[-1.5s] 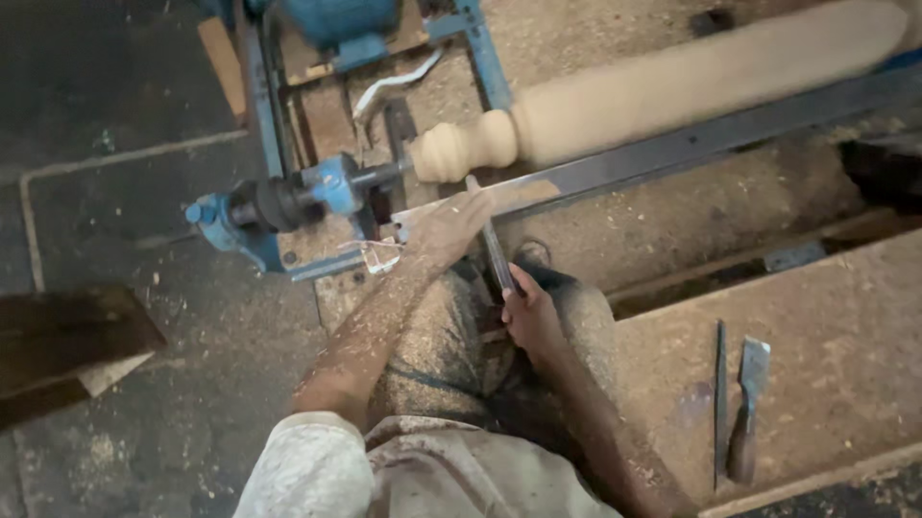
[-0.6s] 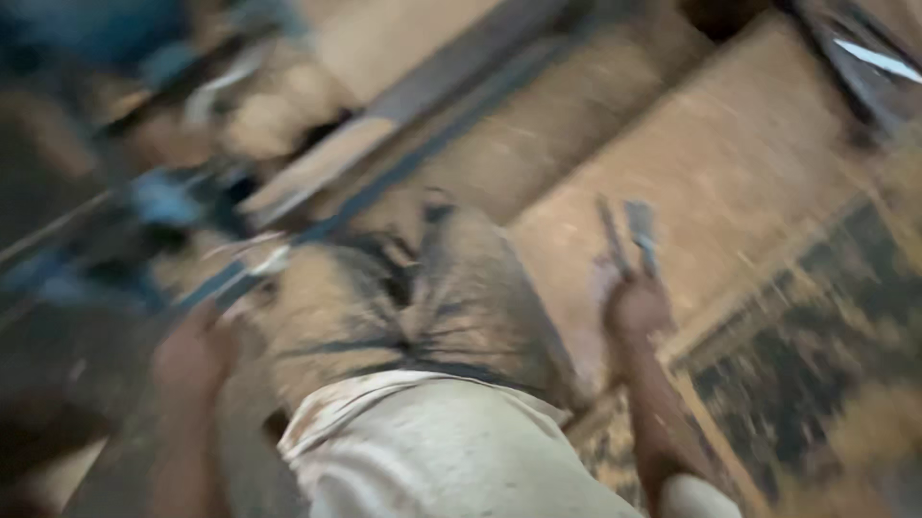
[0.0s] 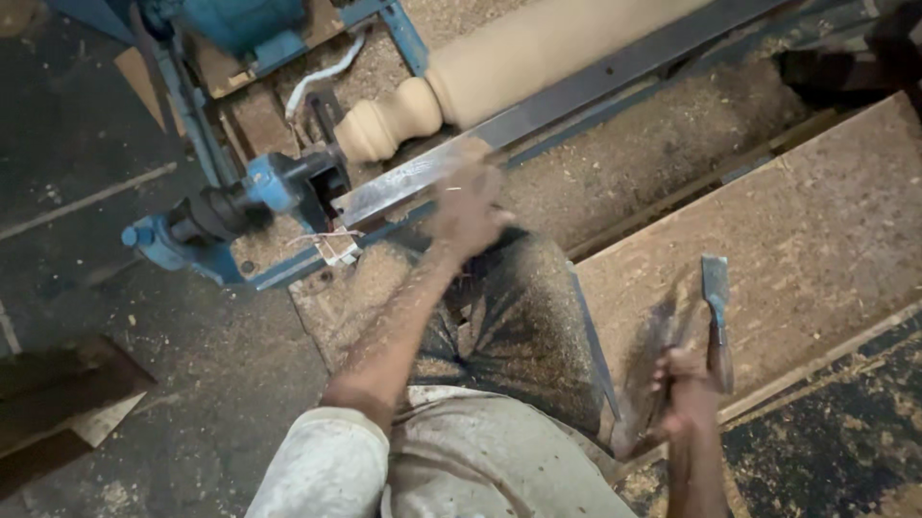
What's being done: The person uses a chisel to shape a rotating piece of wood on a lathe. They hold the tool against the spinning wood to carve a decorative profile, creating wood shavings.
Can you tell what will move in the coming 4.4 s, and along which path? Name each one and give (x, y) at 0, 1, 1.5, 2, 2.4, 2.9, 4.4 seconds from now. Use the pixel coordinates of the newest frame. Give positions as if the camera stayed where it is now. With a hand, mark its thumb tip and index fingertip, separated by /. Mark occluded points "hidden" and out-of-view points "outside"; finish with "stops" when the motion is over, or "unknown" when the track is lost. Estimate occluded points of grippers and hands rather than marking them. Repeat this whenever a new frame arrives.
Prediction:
narrow flat steel chisel: (664, 342) (445, 205) (442, 202) (439, 203) (430, 205) (460, 201) (412, 209)
left hand: (510, 214)/(480, 165) (437, 198)/(454, 173) (433, 195)/(454, 164) (434, 195)/(453, 164) (448, 197)/(450, 164) (448, 194)/(453, 162) (429, 173)/(435, 153)
right hand: (672, 354)/(666, 355) (452, 245)/(449, 238) (444, 246)/(456, 220) (439, 246)/(453, 221) (426, 243)/(443, 219) (477, 236)/(471, 224) (407, 235)/(432, 213)

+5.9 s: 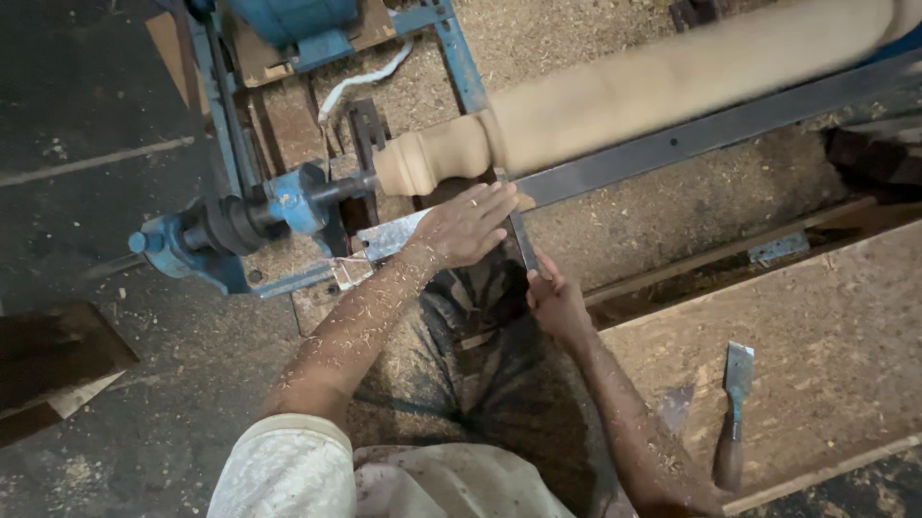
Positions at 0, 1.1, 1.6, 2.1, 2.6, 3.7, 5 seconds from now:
narrow flat steel chisel: (521, 240) (472, 250) (514, 247) (542, 221) (548, 219) (500, 245) (513, 235)
left hand: (502, 233)/(511, 196) (497, 219)/(501, 201) (506, 244)/(515, 206) (504, 245)/(520, 200) (484, 212)/(513, 186) (498, 231)/(496, 208) (497, 235)/(503, 199)
right hand: (526, 278)/(524, 253) (463, 271)/(481, 250) (522, 278)/(519, 270) (561, 248)/(550, 232) (562, 241)/(553, 220) (506, 278)/(512, 255) (528, 268)/(523, 243)

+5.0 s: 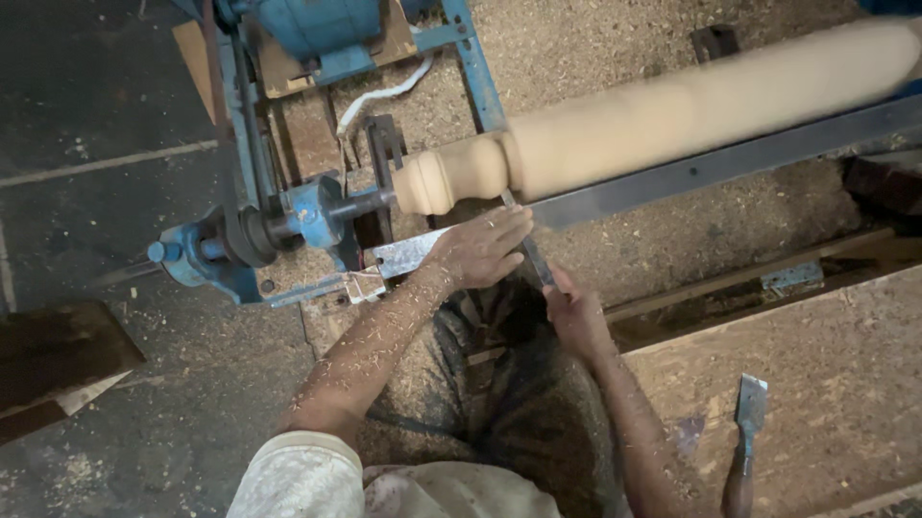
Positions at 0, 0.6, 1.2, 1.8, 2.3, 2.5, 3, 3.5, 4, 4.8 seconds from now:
narrow flat steel chisel: (536, 259) (635, 380) (641, 442) stops
wide chisel with wooden handle: (745, 446) (745, 446) (747, 482) (569, 296) (560, 265) (549, 271) (522, 279) (485, 287) (488, 289) (564, 273)
left hand: (517, 257)/(525, 221) (498, 186)/(485, 148) (492, 195)/(486, 149) (487, 276)/(516, 244) (493, 269)/(519, 230) (493, 268)/(516, 232) (500, 256)/(506, 229) (496, 246)/(498, 225) (492, 239)/(493, 208) (504, 268)/(516, 225)
right hand: (547, 291)/(542, 265) (624, 407)/(628, 390) (702, 478)/(724, 467) (558, 312)/(553, 301) (560, 299)/(552, 269) (548, 322)/(546, 274) (512, 326)/(533, 278) (471, 325)/(502, 283) (490, 321)/(488, 291) (570, 291)/(562, 265)

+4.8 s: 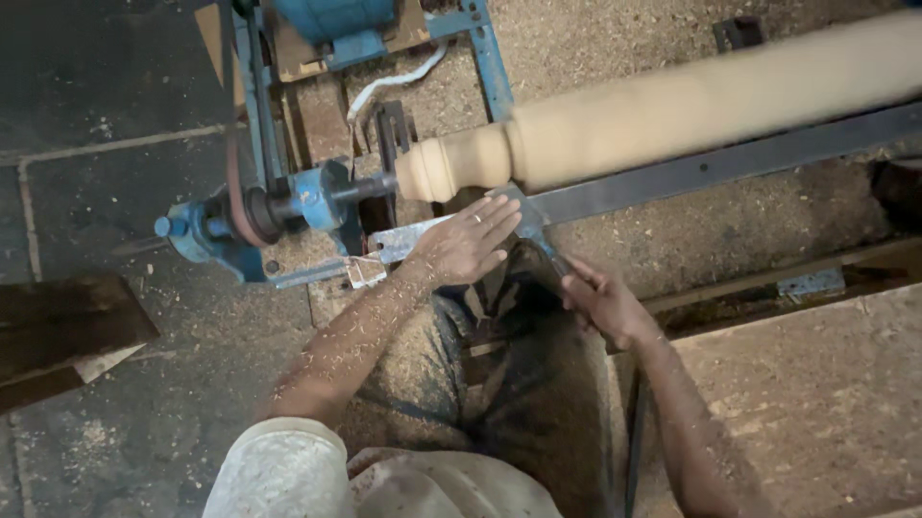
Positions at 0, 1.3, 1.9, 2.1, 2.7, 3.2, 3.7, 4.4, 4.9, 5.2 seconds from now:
long round-nosed steel chisel: hidden hidden hidden hidden hidden hidden hidden (607, 439) (618, 398) (654, 418)
wide chisel with wooden handle: (550, 255) (488, 272) (540, 262) (547, 257) (541, 252) (505, 264) (485, 271) (715, 408) (725, 433) (725, 433)
left hand: (502, 254)/(515, 210) (493, 228)/(493, 200) (496, 259)/(504, 213) (495, 260)/(509, 213) (496, 258)/(509, 210) (498, 244)/(500, 206) (495, 233)/(492, 200) (414, 299)/(413, 277) (400, 327)/(401, 306) (427, 319)/(428, 300)
right hand: (567, 279)/(562, 253) (488, 301)/(495, 278) (552, 291)/(553, 271) (563, 282)/(556, 261) (556, 282)/(550, 264) (513, 301)/(519, 273) (489, 302)/(496, 278) (689, 419)/(696, 416) (612, 445)/(620, 440) (636, 431)/(637, 428)

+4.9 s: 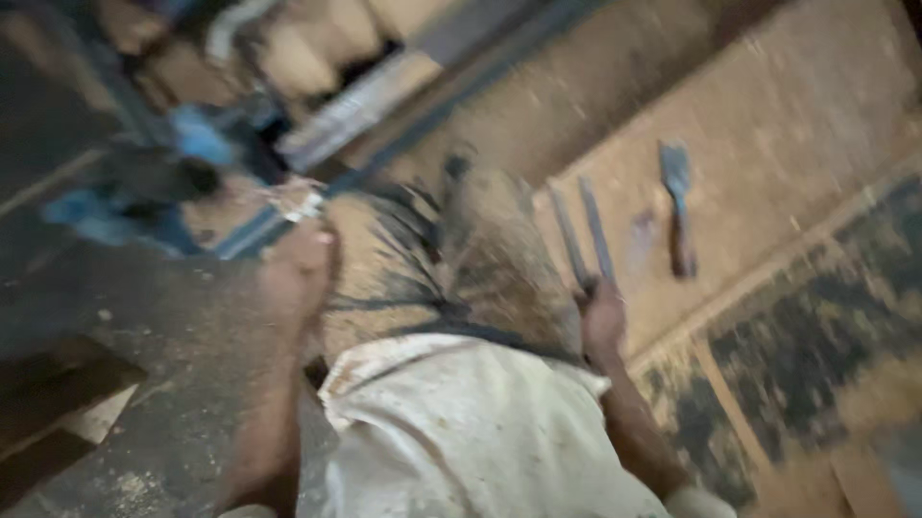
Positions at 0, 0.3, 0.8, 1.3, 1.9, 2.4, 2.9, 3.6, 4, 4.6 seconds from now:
long round-nosed steel chisel: (572, 248) (606, 248) (413, 161) (409, 157) (406, 158) (410, 154) (412, 156) (410, 144) (411, 141) (422, 124)
left hand: (325, 238)/(321, 221) (345, 216)/(340, 200) (380, 139)/(405, 104) (384, 139)/(396, 102) (378, 138)/(394, 103) (384, 136)/(392, 104) (385, 127)/(386, 102) (379, 115)/(371, 94) (384, 122)/(376, 94) (392, 124)/(367, 89)
right hand: (582, 293)/(588, 287) (596, 268)/(598, 267) (434, 198)/(425, 200) (440, 209)/(437, 183) (431, 212)/(429, 187) (440, 207)/(436, 181) (442, 202)/(442, 172) (451, 189)/(443, 162) (450, 176)/(442, 150) (462, 140)/(452, 125)

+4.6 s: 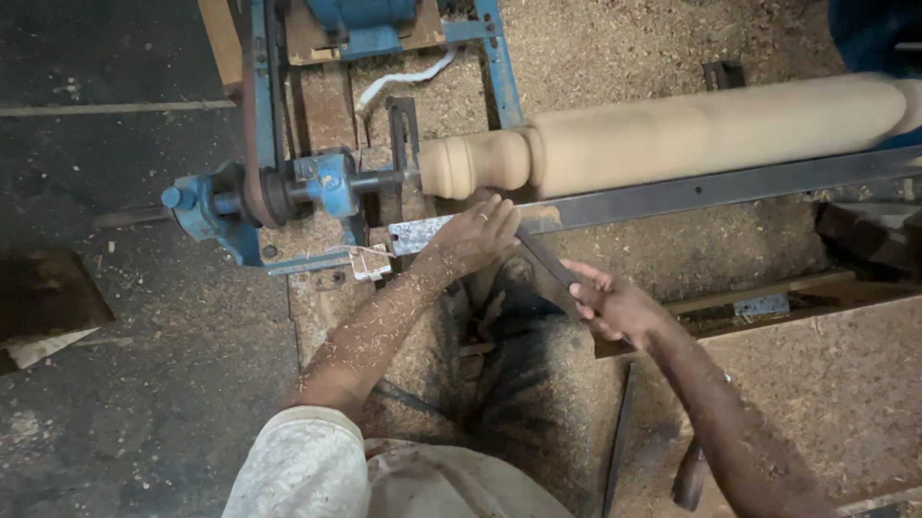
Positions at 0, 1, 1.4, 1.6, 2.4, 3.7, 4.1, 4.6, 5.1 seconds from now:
long round-nosed steel chisel: (549, 260) (524, 272) (522, 274) (515, 276) (527, 273) (535, 262) (544, 258) (507, 276) (478, 280)
left hand: (515, 241)/(512, 207) (504, 240)/(519, 217) (504, 240)/(520, 218) (503, 240)/(521, 219) (505, 237)/(516, 216) (505, 236)/(513, 210) (506, 234)/(508, 210) (475, 247)/(491, 226) (451, 255)/(477, 228)
right hand: (575, 288)/(565, 265) (533, 325)/(534, 295) (527, 325)/(529, 296) (511, 323)/(515, 296) (537, 325)/(534, 295) (560, 301)/(555, 272) (573, 291)/(564, 266) (525, 319)/(522, 291) (486, 328)/(492, 300)

